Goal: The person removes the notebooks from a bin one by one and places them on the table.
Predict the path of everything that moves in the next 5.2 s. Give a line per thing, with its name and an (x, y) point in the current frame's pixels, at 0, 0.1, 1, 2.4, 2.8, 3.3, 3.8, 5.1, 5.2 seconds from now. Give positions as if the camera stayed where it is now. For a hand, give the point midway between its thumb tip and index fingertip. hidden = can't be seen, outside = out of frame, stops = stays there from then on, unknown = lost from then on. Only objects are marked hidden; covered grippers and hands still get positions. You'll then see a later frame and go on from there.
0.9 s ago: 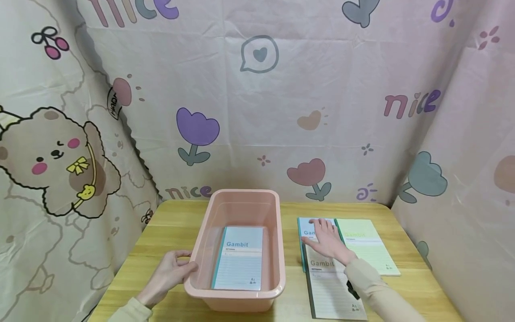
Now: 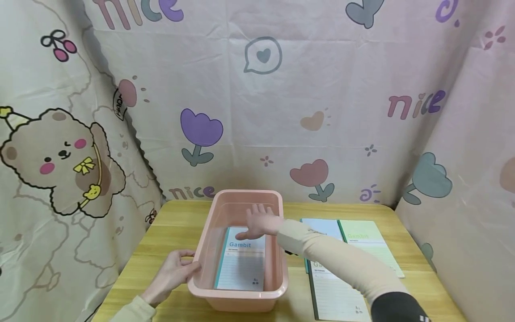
light blue notebook with teal spine: (241, 259) (241, 259) (241, 259) (239, 261) (240, 259) (245, 251) (247, 237) (367, 232) (373, 239)
right hand: (237, 226) (233, 226) (221, 230) (227, 246) (228, 243) (223, 230) (222, 213) (335, 208) (342, 216)

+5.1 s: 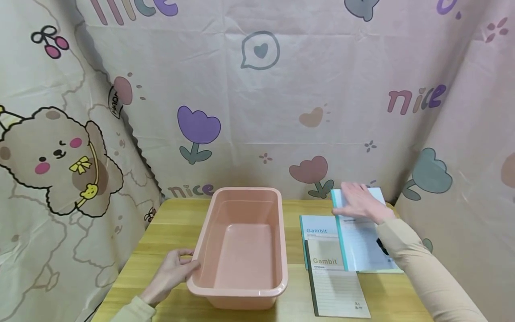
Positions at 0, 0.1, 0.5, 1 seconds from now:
light blue notebook with teal spine: (366, 230) (373, 236) (388, 262) (388, 272)
right hand: (334, 206) (342, 213) (356, 236) (356, 245)

